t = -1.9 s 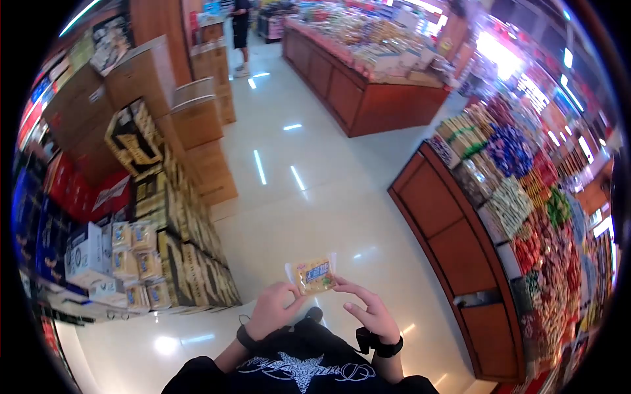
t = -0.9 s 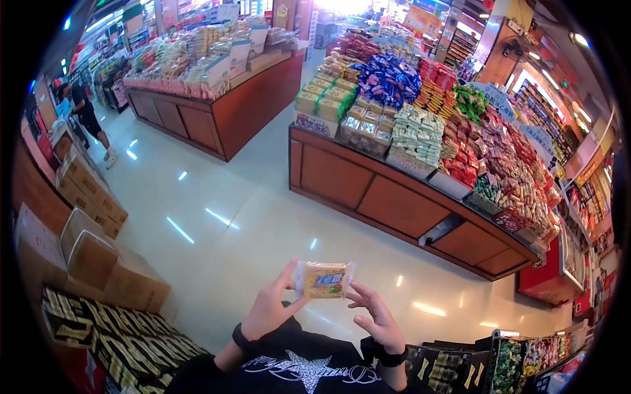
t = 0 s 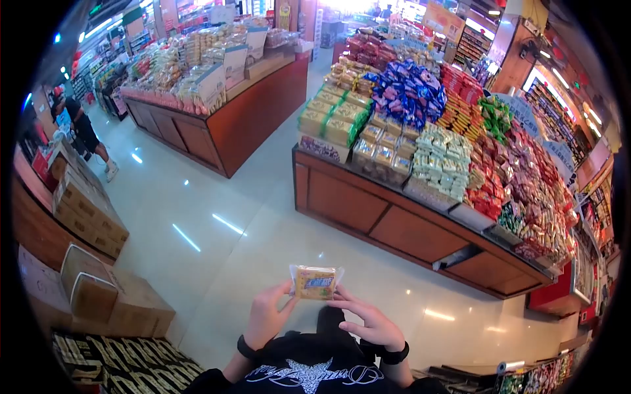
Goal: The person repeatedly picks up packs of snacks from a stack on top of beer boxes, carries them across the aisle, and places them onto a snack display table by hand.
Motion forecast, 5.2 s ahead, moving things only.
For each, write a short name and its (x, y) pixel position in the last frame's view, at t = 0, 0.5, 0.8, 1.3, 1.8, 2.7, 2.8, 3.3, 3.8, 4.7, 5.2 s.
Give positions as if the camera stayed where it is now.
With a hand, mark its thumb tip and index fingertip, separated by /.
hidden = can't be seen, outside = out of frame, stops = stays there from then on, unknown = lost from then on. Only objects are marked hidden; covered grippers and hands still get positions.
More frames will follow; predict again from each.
yellow cracker pack with blue lettering: (315, 283) (387, 212) (394, 192) (373, 153) (368, 146) (366, 147) (366, 147) (366, 147) (366, 147) hidden hidden
left hand: (297, 301)/(292, 283) (373, 228)/(368, 210) (381, 205)/(374, 188) (365, 160)/(362, 151) (368, 156)/(365, 146) (358, 155)/(347, 150) (355, 164)/(342, 160) (350, 251)/(327, 255) (373, 370)/(352, 388) outside outside
right hand: (340, 326)/(330, 302) (406, 245)/(398, 225) (412, 220)/(404, 202) (379, 164)/(376, 158) (371, 151)/(370, 149) (375, 148)/(368, 150) (371, 150)/(364, 153) (348, 187)/(339, 190) (332, 263)/(320, 266) (218, 371)/(211, 375) (197, 358)/(192, 360)

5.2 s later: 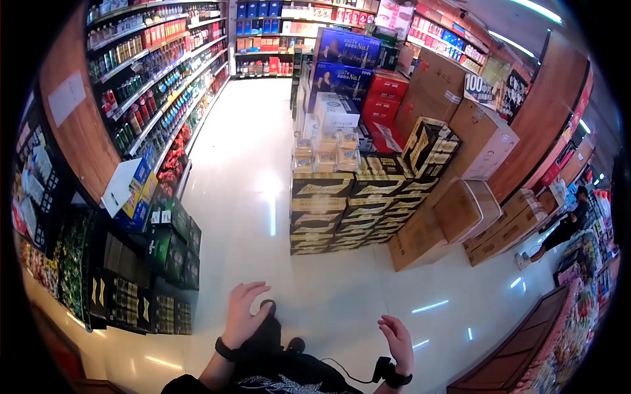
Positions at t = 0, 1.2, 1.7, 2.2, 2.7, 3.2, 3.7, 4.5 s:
yellow cracker pack with blue lettering: (303, 147) (303, 147) (303, 147) (302, 148) (302, 152) (299, 149) (294, 150) (285, 233)
left hand: (268, 306)/(268, 289) (246, 180)/(245, 168) (274, 164)/(273, 157) (293, 153)/(291, 150) (295, 153)/(290, 160) (292, 151)/(291, 158) (287, 146)/(289, 150) (278, 219)/(288, 220)
right hand: (383, 326)/(384, 317) (327, 197)/(330, 193) (315, 158)/(313, 154) (301, 158)/(303, 151) (299, 154)/(303, 151) (296, 147)/(306, 142) (298, 152)/(303, 156) (282, 243)/(278, 251)

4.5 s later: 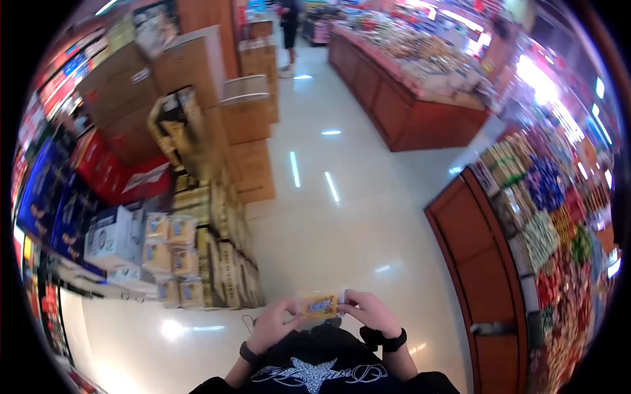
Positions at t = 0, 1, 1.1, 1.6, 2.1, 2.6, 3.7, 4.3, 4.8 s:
yellow cracker pack with blue lettering: (320, 305) (456, 290) (462, 280) (461, 244) (479, 233) (513, 243) (520, 218) stops
left hand: (304, 318)/(298, 306) (445, 281)/(446, 272) (451, 271)/(451, 262) (452, 232)/(450, 229) (470, 222)/(468, 220) (510, 234)/(510, 229) (517, 212)/(517, 210) (517, 217)/(517, 217) (518, 222)/(517, 218)
right hand: (340, 305)/(347, 307) (460, 305)/(458, 309) (468, 295)/(466, 299) (469, 257)/(468, 263) (488, 243)/(488, 249) (517, 254)/(517, 253) (524, 222)/(523, 222) (521, 219)/(519, 224) (531, 220)/(528, 222)

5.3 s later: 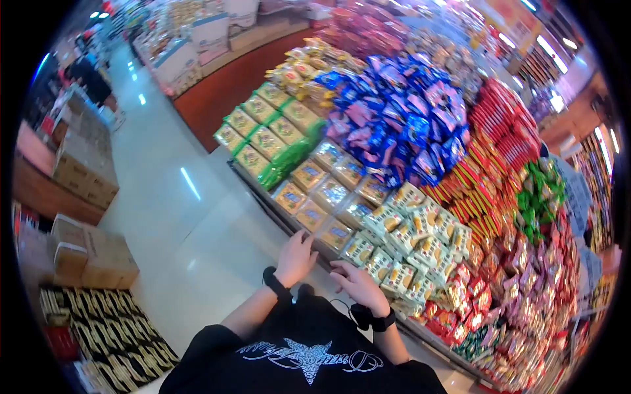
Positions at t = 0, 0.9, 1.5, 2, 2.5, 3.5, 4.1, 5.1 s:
left hand: (314, 253)/(311, 235) (168, 373)/(154, 365) outside outside outside outside outside outside
right hand: (332, 275)/(333, 264) (202, 323)/(203, 314) (156, 379)/(155, 373) (140, 389)/(140, 387) (110, 371)/(111, 370) (104, 387)/(104, 386) (108, 393)/(109, 391) outside/(111, 392)

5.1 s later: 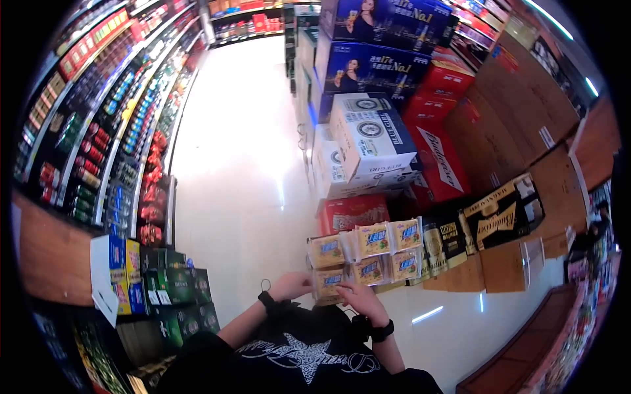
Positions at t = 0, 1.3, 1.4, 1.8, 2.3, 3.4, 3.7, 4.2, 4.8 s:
yellow cracker pack with blue lettering: (331, 282) (337, 365) (340, 381) outside outside outside outside outside hidden
left hand: (314, 289)/(307, 286) (317, 353)/(328, 345) (322, 367)/(332, 358) outside outside outside outside outside unknown
right hand: (336, 291)/(339, 287) (337, 381)/(342, 378) outside/(340, 393) outside outside outside outside outside unknown

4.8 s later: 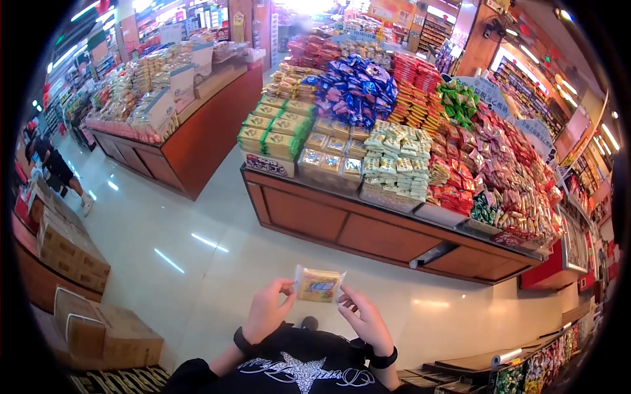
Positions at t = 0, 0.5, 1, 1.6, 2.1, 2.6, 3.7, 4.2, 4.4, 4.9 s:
yellow cracker pack with blue lettering: (319, 286) (324, 226) (306, 180) (330, 161) stops
left hand: (294, 296)/(291, 284) (302, 234)/(305, 222) (284, 189)/(290, 176) (321, 171)/(320, 162) (329, 168)/(326, 153) (326, 168)/(325, 151) (312, 165)/(297, 154) (280, 285)/(257, 281) (290, 343)/(268, 345) (292, 390)/outside
right hand: (340, 309)/(341, 286) (338, 256)/(343, 229) (314, 207)/(320, 183) (335, 167)/(336, 161) (335, 170)/(337, 161) (335, 167)/(336, 160) (326, 171)/(324, 159) (301, 228)/(290, 220) (288, 263)/(275, 256) (264, 313)/(248, 309)

